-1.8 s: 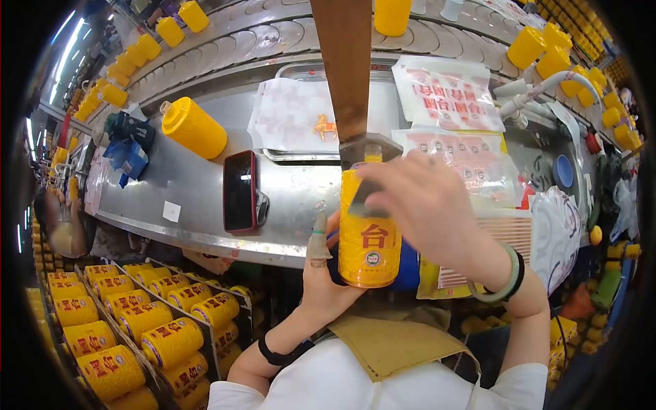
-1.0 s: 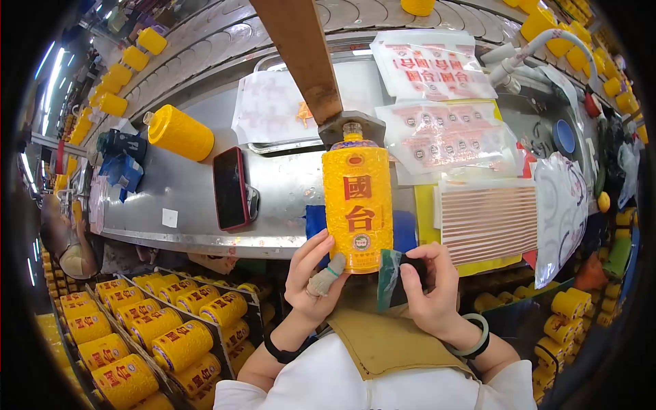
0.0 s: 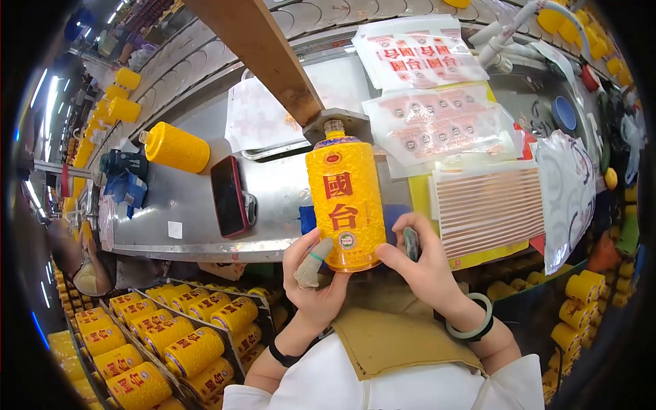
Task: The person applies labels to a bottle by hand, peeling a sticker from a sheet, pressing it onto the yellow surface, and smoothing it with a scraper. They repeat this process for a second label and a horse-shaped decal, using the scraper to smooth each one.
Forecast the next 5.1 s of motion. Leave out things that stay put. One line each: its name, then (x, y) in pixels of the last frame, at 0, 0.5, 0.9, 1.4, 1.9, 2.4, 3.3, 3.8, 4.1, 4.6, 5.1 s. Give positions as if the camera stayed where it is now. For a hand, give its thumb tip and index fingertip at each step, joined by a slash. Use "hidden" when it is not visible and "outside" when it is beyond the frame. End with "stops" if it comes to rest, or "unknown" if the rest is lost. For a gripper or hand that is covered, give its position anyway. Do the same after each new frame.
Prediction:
green and black scraper: (410, 244) (402, 246) (406, 243) (405, 242) (367, 291) (339, 232) (462, 190) (466, 180) (453, 183) (423, 62) (307, 101)
left hand: (351, 261)/(322, 238) (351, 259)/(318, 235) (372, 269)/(327, 242) (338, 261)/(307, 239) (345, 267)/(314, 242) (348, 258)/(311, 222) (356, 258)/(283, 231) (320, 284)/(237, 193) unknown
right hand: (379, 250)/(395, 230) (369, 257)/(388, 235) (377, 250)/(389, 232) (381, 251)/(389, 233) (384, 306)/(365, 304) (359, 235)/(345, 219) (462, 196)/(479, 179) (480, 176)/(485, 153) (470, 180)/(466, 158) (392, 49)/(411, 59) (300, 116)/(314, 106)

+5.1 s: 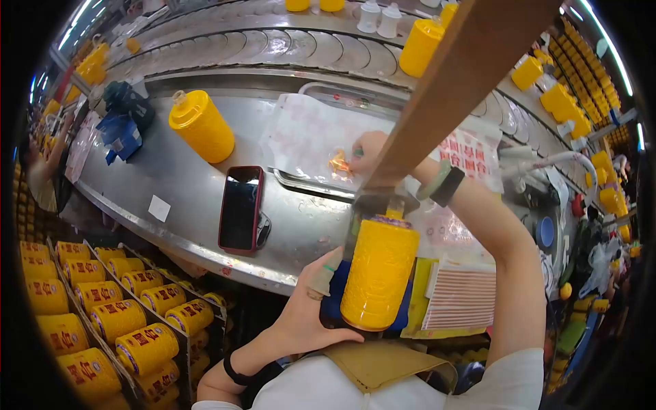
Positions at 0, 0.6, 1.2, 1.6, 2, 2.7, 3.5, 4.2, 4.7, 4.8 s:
green and black scraper: (359, 152) (471, 248) (437, 268) (429, 274) stops
horse-shaped decal: (341, 162) (426, 243) (392, 271) (389, 269) stops
left hand: (362, 334)/(342, 252) (383, 326)/(365, 248) (378, 262)/(365, 218) (376, 262)/(364, 217) (370, 259)/(363, 216) (379, 286)/(361, 226) (375, 284)/(358, 229) (372, 282)/(354, 228) (380, 285)/(358, 229) (380, 285)/(359, 229)
right hand: (348, 163)/(360, 157) (456, 239)/(450, 227) (407, 270)/(417, 263) (399, 270)/(410, 265) (403, 266)/(412, 262) (399, 269)/(411, 263) (407, 266)/(412, 264) (406, 267)/(412, 265) (401, 271)/(412, 263) (400, 271)/(411, 263)

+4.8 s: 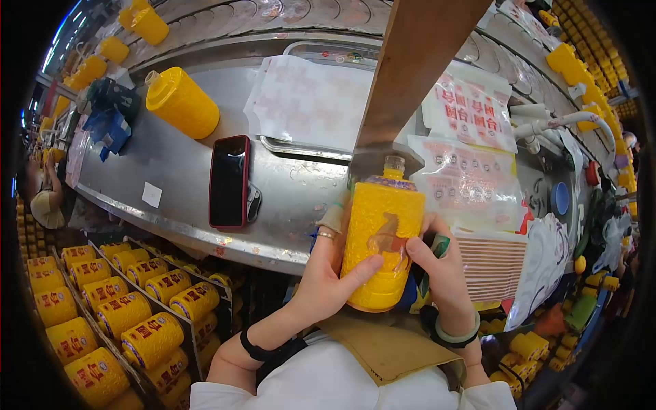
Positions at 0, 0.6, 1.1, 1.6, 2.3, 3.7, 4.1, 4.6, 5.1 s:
green and black scraper: (440, 247) (439, 245) (438, 234) (418, 209) (440, 232) (445, 238) (445, 238) (444, 247) (438, 247)
right hand: (404, 243)/(417, 233) (404, 242)/(417, 232) (438, 231)/(443, 201) (419, 218)/(407, 182) (405, 234)/(419, 193) (417, 235)/(423, 190) (427, 227)/(422, 191) (417, 245)/(427, 198) (403, 248)/(420, 199)

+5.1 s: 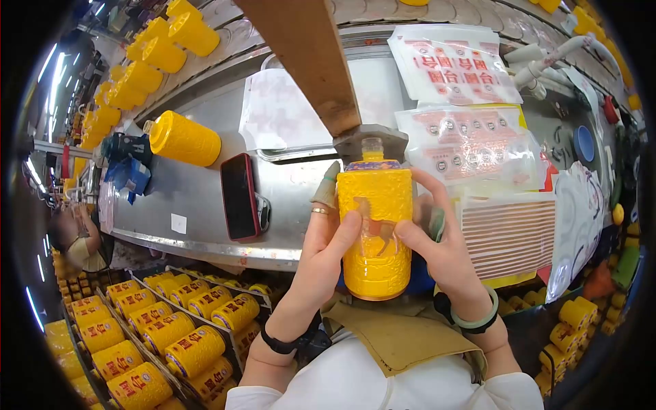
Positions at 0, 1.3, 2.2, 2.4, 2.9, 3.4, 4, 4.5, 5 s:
green and black scraper: (436, 223) (433, 219) (432, 219) (426, 207) (372, 202) (383, 292) (432, 233) (436, 220) (445, 229)
left hand: (355, 213)/(342, 171) (353, 221)/(340, 175) (365, 226)/(340, 175) (381, 235)/(340, 171) (376, 291)/(325, 187) (391, 284)/(340, 213) (395, 295)/(358, 222) (395, 279)/(409, 230) (373, 281)/(338, 213)
right hand: (394, 231)/(409, 176) (391, 227)/(406, 173) (390, 226)/(405, 172) (414, 215)/(422, 161) (396, 243)/(369, 221) (391, 321)/(370, 323) (441, 223)/(445, 198) (450, 210)/(449, 188) (443, 206)/(443, 185)

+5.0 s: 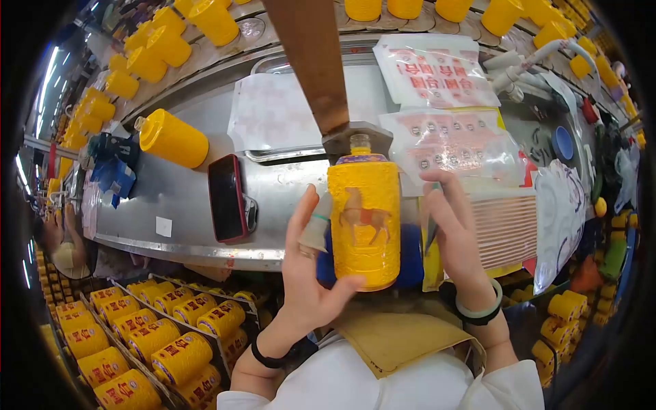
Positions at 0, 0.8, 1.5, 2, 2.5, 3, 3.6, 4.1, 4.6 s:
yellow bottle with red characters: (364, 221) (365, 221) (362, 220) (350, 223) (353, 223) (365, 222) stops
green and black scraper: (432, 217) (415, 205) (385, 164) (368, 156) (373, 229) (424, 198) (425, 208) (428, 193) (376, 152)
horse-shaped decal: (364, 217) (365, 218) (365, 216) (359, 217) (355, 214) (363, 217) (355, 220) (361, 217) (382, 212)
left hand: (366, 268)/(331, 202) (341, 199)/(334, 170) (367, 220)/(335, 168) (286, 215)/(312, 171) (270, 287)/(306, 193) (393, 282)/(340, 214) (391, 275)/(389, 221) (368, 266)/(342, 216) (379, 271)/(330, 212)
right hand: (429, 195)/(427, 176) (379, 209)/(396, 202) (403, 171)/(380, 128) (379, 171)/(360, 140) (383, 269)/(364, 262) (429, 194)/(434, 173) (432, 200)/(435, 179) (437, 183)/(437, 154) (403, 170)/(396, 155)

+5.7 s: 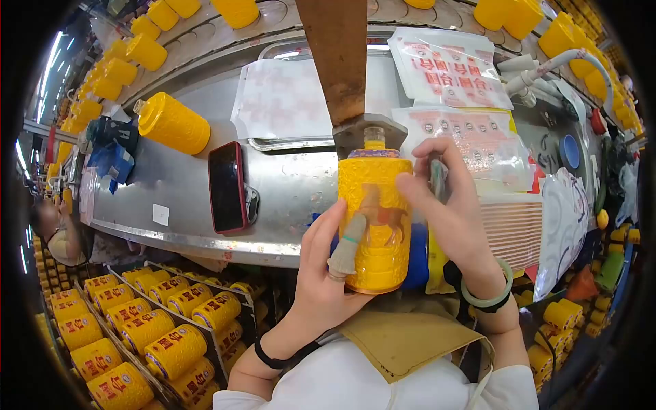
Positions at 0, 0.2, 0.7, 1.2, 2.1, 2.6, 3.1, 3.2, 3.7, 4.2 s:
green and black scraper: (438, 179) (423, 192) (421, 196) (418, 197) (429, 210) (429, 210) (399, 106) (415, 124) (405, 161) (361, 211)
left hand: (386, 278)/(357, 215) (379, 273)/(361, 218) (380, 271)/(360, 219) (378, 272)/(360, 221) (379, 208)/(339, 147) (374, 196)/(343, 145) (313, 197)/(316, 157) (343, 209)/(322, 161) (372, 218)/(342, 165) (312, 208)/(299, 162)
right hand: (399, 183)/(418, 155) (383, 202)/(406, 170) (378, 205)/(408, 171) (376, 206)/(406, 172) (389, 212)/(411, 188) (390, 214)/(409, 186) (430, 127)/(394, 89) (437, 124)/(406, 94) (372, 183)/(389, 139) (383, 220)/(340, 183)

